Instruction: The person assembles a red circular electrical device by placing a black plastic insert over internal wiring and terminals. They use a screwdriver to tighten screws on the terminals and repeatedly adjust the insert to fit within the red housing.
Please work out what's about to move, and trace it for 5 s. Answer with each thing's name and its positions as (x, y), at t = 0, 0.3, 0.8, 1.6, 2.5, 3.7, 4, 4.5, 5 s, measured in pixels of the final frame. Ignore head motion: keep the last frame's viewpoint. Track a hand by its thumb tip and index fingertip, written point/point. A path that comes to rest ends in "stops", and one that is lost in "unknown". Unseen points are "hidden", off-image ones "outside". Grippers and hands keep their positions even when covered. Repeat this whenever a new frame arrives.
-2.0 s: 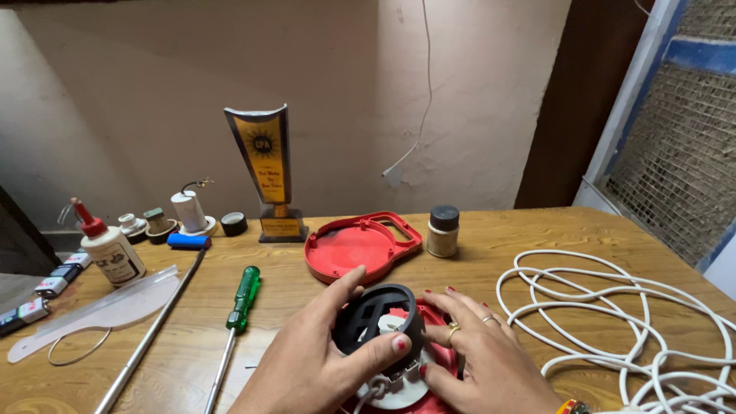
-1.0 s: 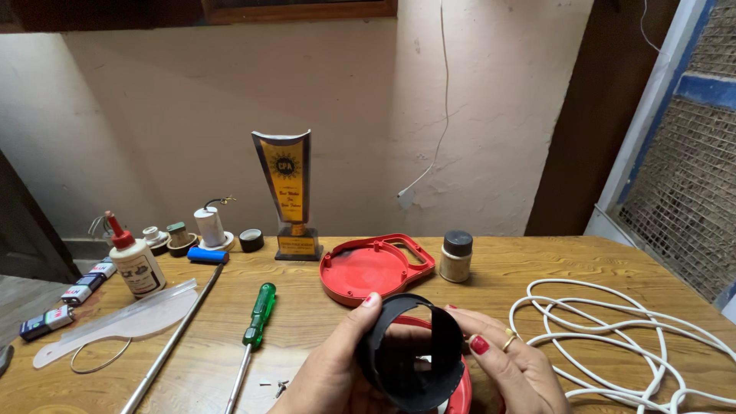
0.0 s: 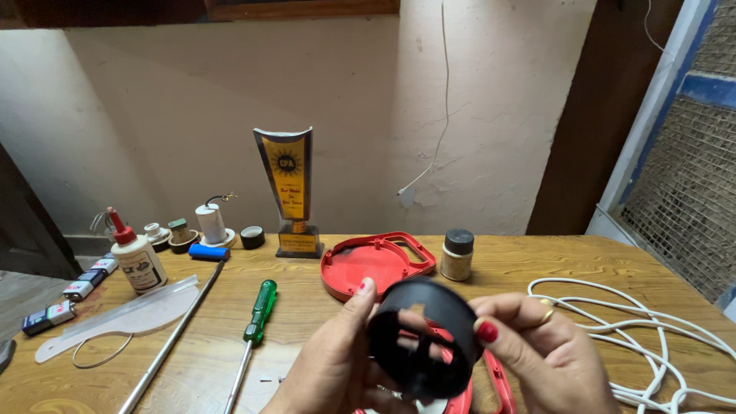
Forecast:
black round plastic insert: (423, 339) (446, 308) (427, 340) (415, 328) (406, 358) (405, 367) stops
left hand: (364, 287)/(420, 331) (363, 281)/(373, 277) (422, 326)/(411, 290) (430, 360)/(393, 287) (410, 390)/(394, 318) (407, 413)/(394, 326) outside/(396, 324) (388, 367)/(393, 321) (381, 368)/(393, 325)
right hand: (491, 328)/(475, 314) (487, 322)/(486, 313) (465, 352)/(456, 325) (444, 362)/(441, 297) (457, 346)/(440, 318) (442, 367)/(429, 330) (438, 375)/(424, 324) (426, 400)/(425, 323) (421, 406)/(427, 323)

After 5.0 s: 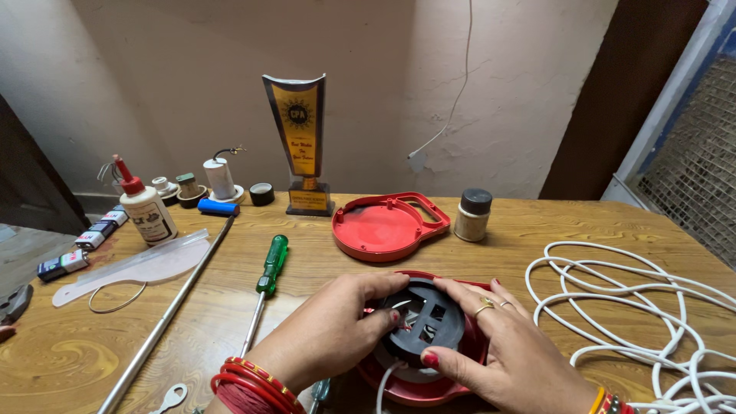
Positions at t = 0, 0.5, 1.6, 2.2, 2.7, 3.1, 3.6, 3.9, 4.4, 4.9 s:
black round plastic insert: (421, 320) (419, 320) (419, 317) (420, 317) (424, 317) (420, 313) (407, 297) (403, 272) (415, 304) (419, 314)
left hand: (393, 320)/(406, 280) (388, 308)/(394, 270) (390, 285)/(394, 269) (391, 286)/(392, 275) (397, 286)/(396, 273) (443, 353)/(398, 264) (421, 316)/(390, 251) (417, 289)/(379, 235) (426, 324)/(402, 264) (425, 341)/(409, 276)
right hand: (432, 357)/(440, 280) (425, 359)/(436, 273) (429, 350)/(435, 275) (428, 352)/(434, 276) (433, 351)/(441, 273) (461, 311)/(439, 271) (486, 287)/(453, 267) (485, 285)/(451, 270) (480, 289)/(450, 269) (456, 305)/(439, 276)

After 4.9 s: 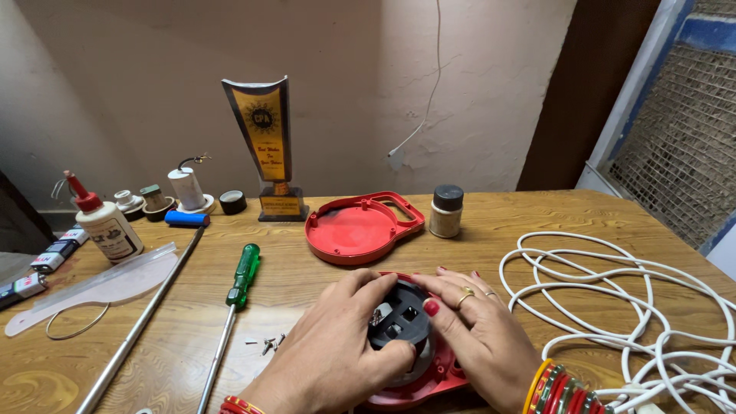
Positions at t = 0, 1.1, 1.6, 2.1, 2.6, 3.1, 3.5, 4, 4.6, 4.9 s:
left hand: (399, 347)/(383, 279) (400, 370)/(386, 271) (405, 366)/(382, 267) (390, 371)/(382, 268) (389, 383)/(389, 262) (396, 380)/(379, 265) (402, 382)/(380, 265) (395, 373)/(375, 271) (398, 359)/(370, 270) (398, 361)/(366, 270)
right hand: (431, 307)/(413, 277) (422, 320)/(416, 282) (425, 336)/(416, 279) (438, 305)/(423, 273) (440, 301)/(417, 285) (432, 314)/(418, 284) (430, 321)/(417, 272) (412, 359)/(413, 272) (416, 344)/(416, 270) (413, 352)/(414, 270)

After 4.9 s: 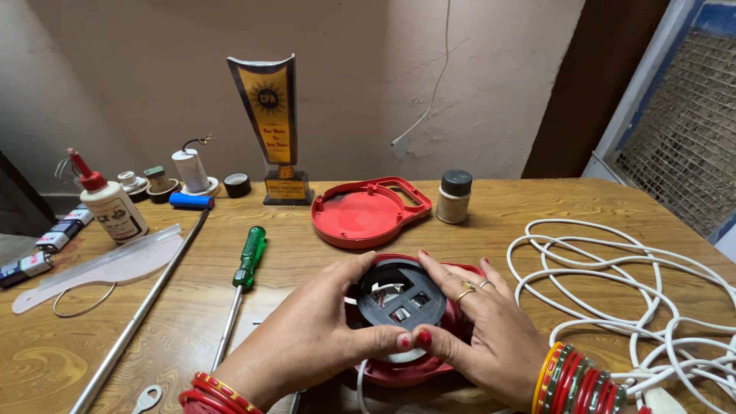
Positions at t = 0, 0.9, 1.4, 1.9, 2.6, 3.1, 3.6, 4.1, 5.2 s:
black round plastic insert: (401, 299) (407, 298) (408, 299) (408, 297) (410, 290) (404, 294) (393, 296) (387, 285) (393, 296)
left hand: (407, 343)/(374, 254) (376, 358)/(346, 358) (374, 366)/(364, 355) (371, 360)/(372, 352) (377, 294)/(378, 273) (394, 299)/(388, 264) (412, 328)/(380, 255) (414, 313)/(377, 246) (408, 330)/(383, 254)
right hand: (421, 336)/(423, 254) (419, 336)/(428, 251) (419, 335)/(424, 255) (419, 334)/(426, 256) (420, 328)/(439, 247) (422, 323)/(438, 239) (418, 343)/(432, 238) (439, 328)/(431, 246) (441, 326)/(421, 271)

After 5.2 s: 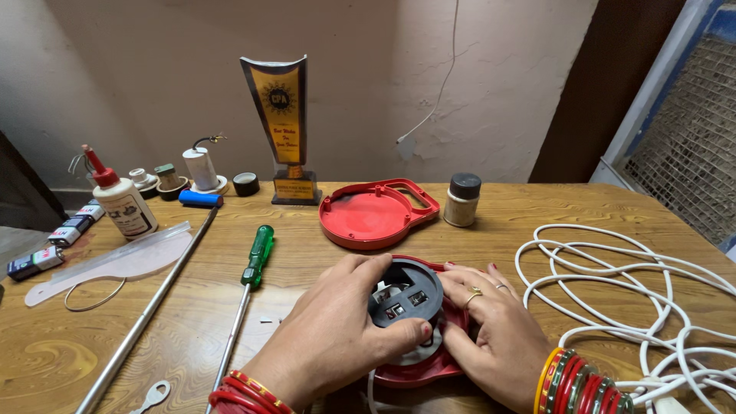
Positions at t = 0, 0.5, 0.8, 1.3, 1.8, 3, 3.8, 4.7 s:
left hand: (417, 332)/(393, 256) (423, 339)/(398, 258) (422, 346)/(398, 258) (426, 347)/(396, 257) (427, 342)/(391, 251) (385, 361)/(360, 355) (381, 366)/(373, 360) (380, 351)/(380, 344)
right hand: (449, 329)/(429, 274) (453, 311)/(438, 268) (454, 315)/(436, 269) (447, 316)/(431, 268) (444, 313)/(435, 258) (435, 326)/(424, 281) stops

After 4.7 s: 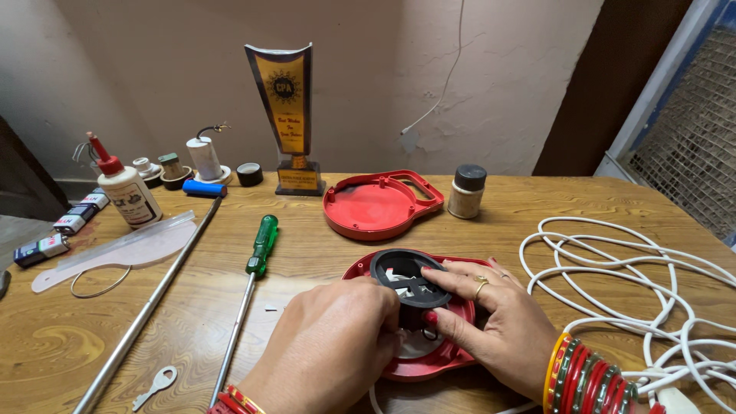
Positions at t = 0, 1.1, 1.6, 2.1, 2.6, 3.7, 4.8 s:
left hand: (384, 339)/(384, 332) (381, 362)/(390, 338) (384, 350)/(399, 332) (383, 357)/(399, 346) (355, 283)/(355, 283) (436, 312)/(399, 257) (427, 323)/(386, 254)
right hand: (436, 319)/(427, 273) (435, 319)/(425, 274) (436, 321)/(425, 273) (436, 321)/(426, 275) (437, 324)/(426, 277) (434, 332)/(425, 274) (453, 302)/(432, 263)

